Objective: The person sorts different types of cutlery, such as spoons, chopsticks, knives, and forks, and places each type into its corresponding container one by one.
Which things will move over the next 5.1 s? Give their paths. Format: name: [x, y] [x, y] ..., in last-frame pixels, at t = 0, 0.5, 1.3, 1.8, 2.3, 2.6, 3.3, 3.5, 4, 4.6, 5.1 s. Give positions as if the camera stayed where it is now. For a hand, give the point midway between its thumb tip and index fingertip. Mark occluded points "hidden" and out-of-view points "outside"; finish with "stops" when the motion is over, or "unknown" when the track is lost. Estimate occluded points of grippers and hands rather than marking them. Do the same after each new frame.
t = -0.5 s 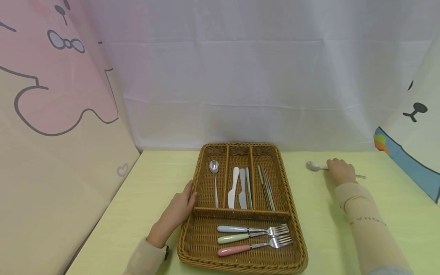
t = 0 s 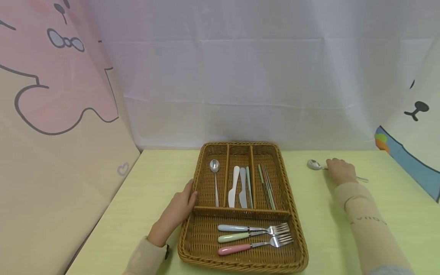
long-handled metal spoon: [323, 167] [321, 165] [306, 157] [287, 155] [267, 156] [254, 160] [232, 163] [227, 163] [219, 169] [216, 170] [215, 171]
right hand: [330, 168] [330, 167] [315, 163] [298, 161] [276, 159] [264, 163] [244, 169] [237, 169] [231, 173] [228, 172] [223, 174]

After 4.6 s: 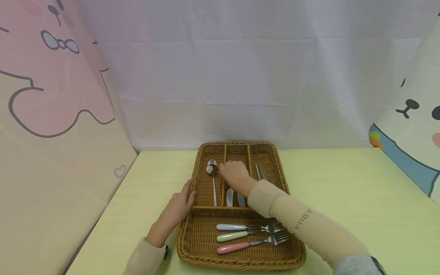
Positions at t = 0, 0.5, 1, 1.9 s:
long-handled metal spoon: [214, 170] [213, 171] [209, 172] [209, 179]
right hand: [225, 171] [221, 174] [214, 184] [212, 199]

